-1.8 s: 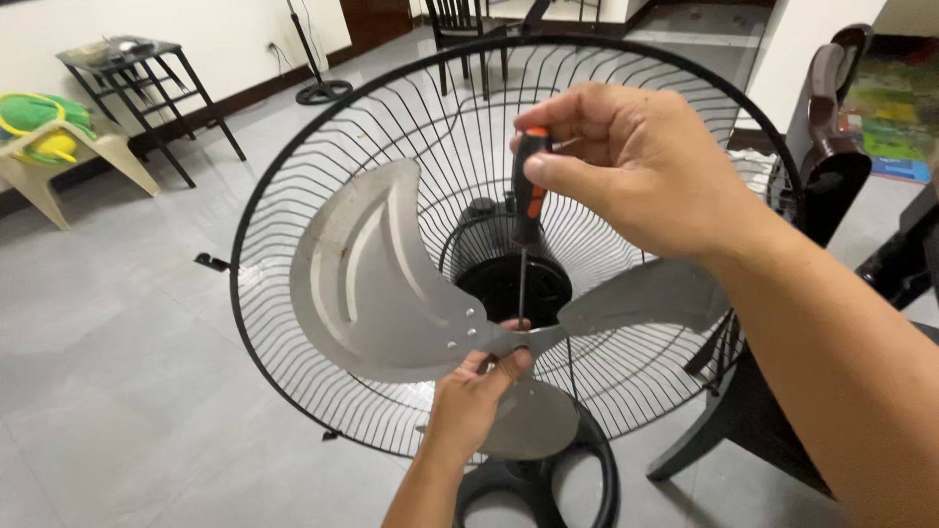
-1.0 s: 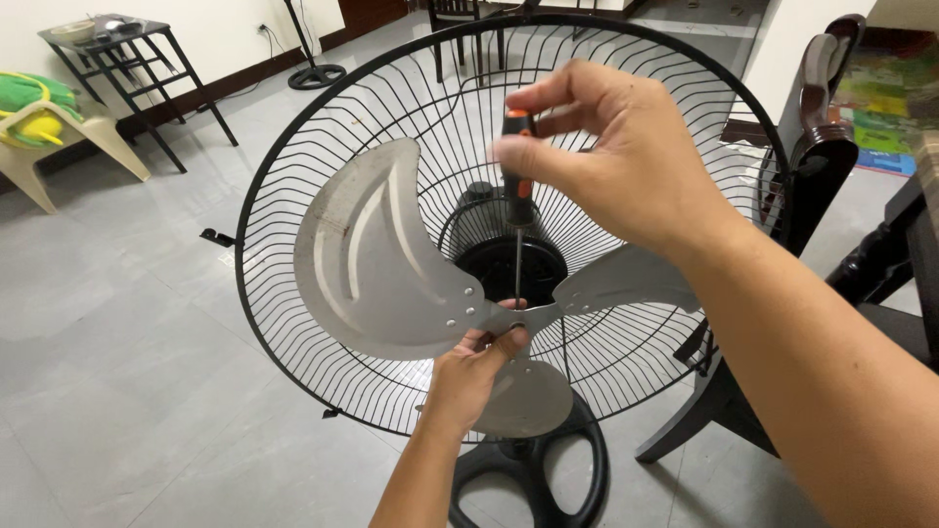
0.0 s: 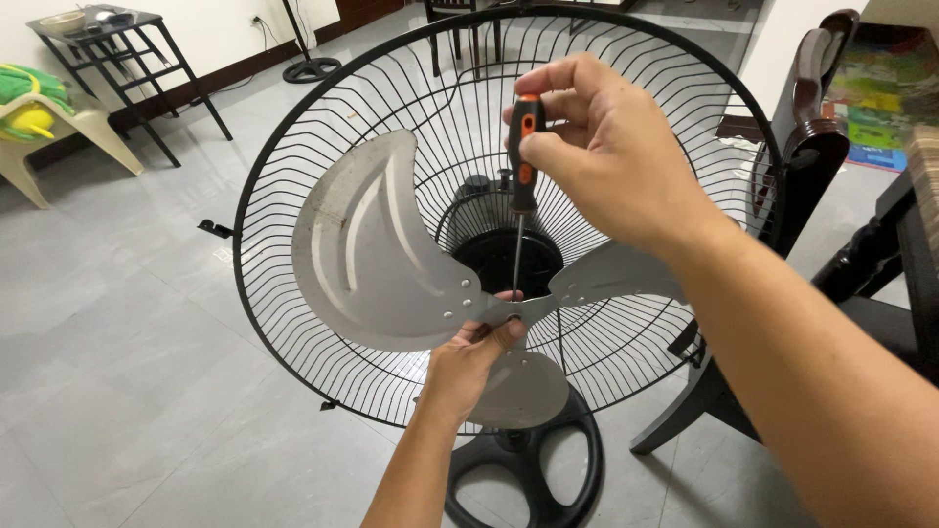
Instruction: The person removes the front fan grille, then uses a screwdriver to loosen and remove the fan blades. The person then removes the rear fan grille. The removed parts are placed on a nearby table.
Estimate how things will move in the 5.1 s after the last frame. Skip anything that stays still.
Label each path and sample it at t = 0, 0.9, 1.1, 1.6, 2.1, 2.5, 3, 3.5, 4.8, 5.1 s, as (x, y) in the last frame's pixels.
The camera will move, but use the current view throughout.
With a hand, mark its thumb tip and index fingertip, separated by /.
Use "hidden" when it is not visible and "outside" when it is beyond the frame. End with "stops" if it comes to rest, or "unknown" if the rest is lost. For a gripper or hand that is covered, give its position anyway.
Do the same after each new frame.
black and orange screwdriver: (524, 179) (514, 177) (512, 179) (522, 186) (529, 183) (515, 178) (543, 172) (657, 202) (558, 340) (559, 345)
right hand: (516, 142)/(523, 90) (498, 173)/(514, 98) (499, 175)/(512, 99) (501, 179)/(523, 112) (512, 159)/(521, 101) (510, 169)/(499, 92) (547, 162)/(546, 77) (661, 219)/(664, 137) (514, 343)/(528, 343) (517, 348)/(531, 349)

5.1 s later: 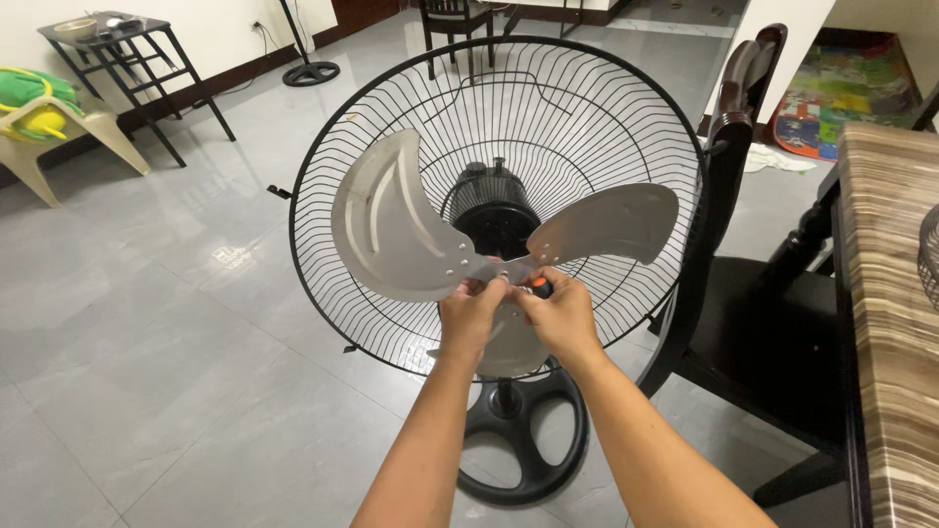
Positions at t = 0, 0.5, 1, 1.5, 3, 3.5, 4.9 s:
black and orange screwdriver: (540, 287) (543, 289) (546, 291) (552, 301) (746, 287) outside outside
silver three-blade fan propeller: (502, 271) (501, 274) (506, 276) (513, 284) (644, 221) outside outside
left hand: (502, 280)/(496, 263) (500, 282)/(499, 268) (506, 284)/(508, 262) (508, 291)/(508, 257) (644, 249)/(640, 244) outside outside
right hand: (508, 290)/(518, 291) (509, 291)/(520, 293) (512, 291)/(522, 293) (516, 297)/(527, 299) (683, 252)/(684, 267) outside outside

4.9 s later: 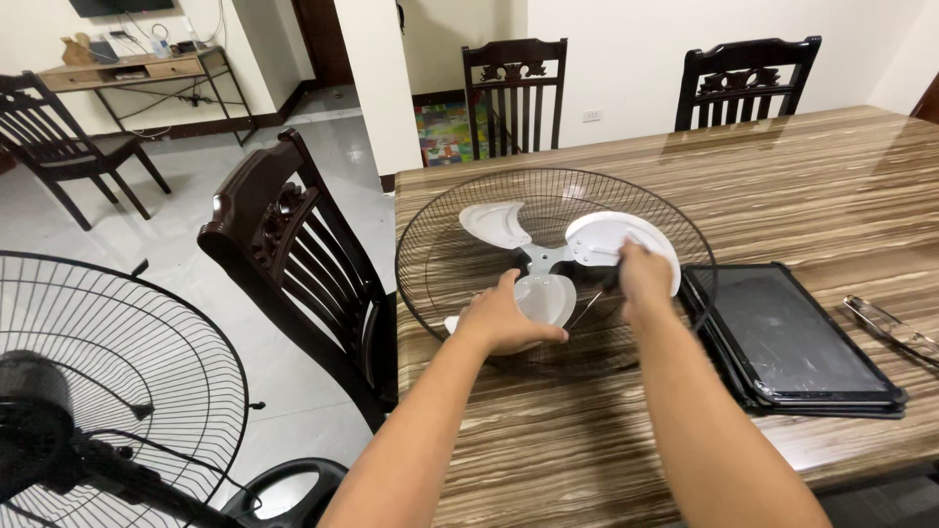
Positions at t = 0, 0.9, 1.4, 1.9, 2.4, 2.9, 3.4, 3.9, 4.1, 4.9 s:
black and orange screwdriver: (613, 282) (568, 369) hidden hidden hidden hidden hidden hidden hidden hidden
silver three-blade fan propeller: (543, 260) (548, 268) (555, 276) (555, 276) hidden hidden hidden hidden hidden hidden
black wire rear fan grille with clips: (22, 433) (22, 433) (22, 433) (22, 433) (22, 433) (22, 433) (16, 410) stops
left hand: (562, 341)/(512, 268) (513, 380)/(488, 334) (257, 477)/(255, 437) outside outside outside outside outside outside outside
right hand: (629, 244)/(621, 255) (556, 371)/(564, 347) (544, 346)/(557, 340) outside outside outside/(14, 417) outside outside outside outside

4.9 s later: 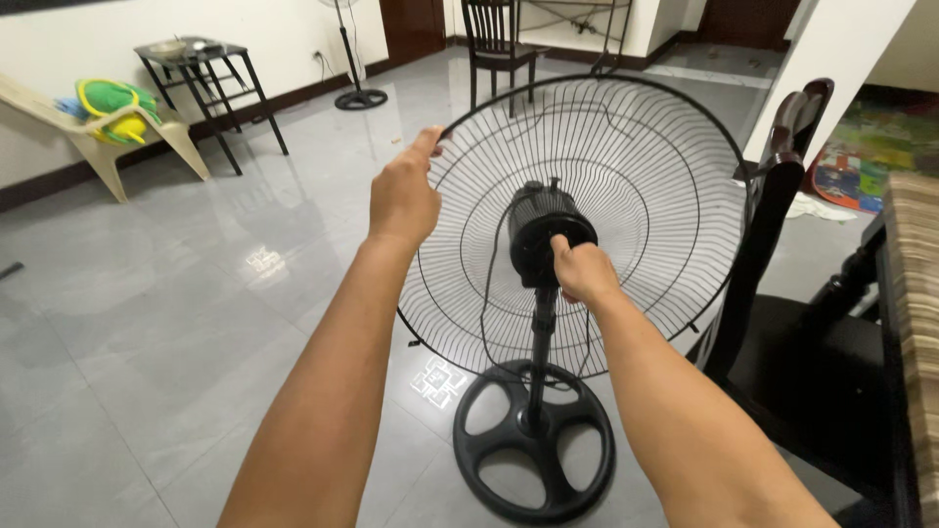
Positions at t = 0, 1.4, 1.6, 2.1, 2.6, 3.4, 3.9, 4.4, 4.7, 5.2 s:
right hand: (558, 234)/(563, 282) (558, 231)/(558, 258) (541, 245)/(584, 241) (529, 258)/(564, 239) (541, 262)/(537, 255) (536, 259)/(573, 243) (543, 252)/(583, 235) (531, 262)/(552, 239) (535, 255)/(564, 235) (539, 251)/(573, 242)

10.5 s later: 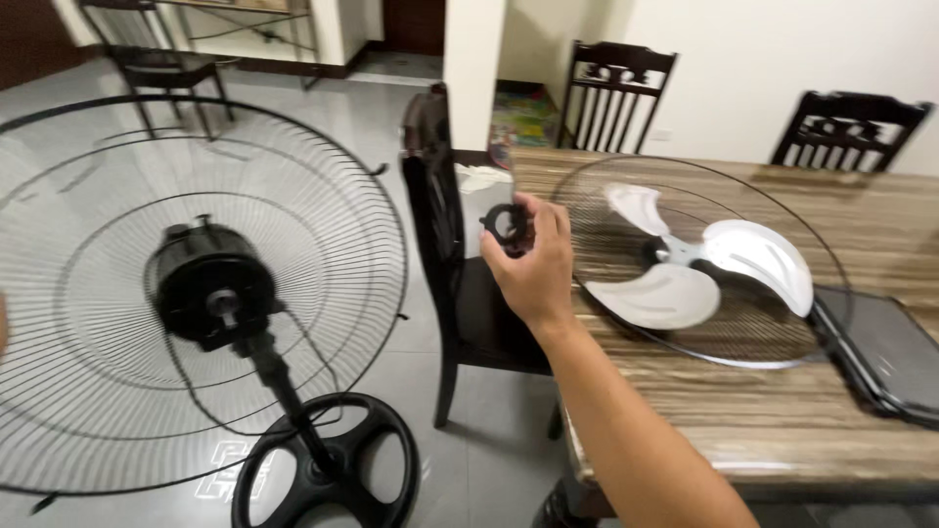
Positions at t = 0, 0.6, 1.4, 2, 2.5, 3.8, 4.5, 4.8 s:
black wire rear fan grille with clips: (217, 299) (247, 296) (247, 296) (247, 296) (247, 296) (251, 311) (244, 296) (224, 244)
black plastic ring nut: (508, 226) (778, 239) (752, 315) (763, 338) hidden hidden hidden hidden
left hand: (161, 238)/(137, 188) (718, 250)/(685, 229) (726, 278)/(700, 264) (419, 282)/(409, 256) outside outside outside outside
right hand: (490, 234)/(521, 196) (721, 245)/(774, 211) (722, 329)/(742, 303) (446, 295)/(462, 259) (308, 273)/(336, 241) (396, 224)/(400, 244) (390, 183)/(395, 208) (451, 214)/(429, 203)

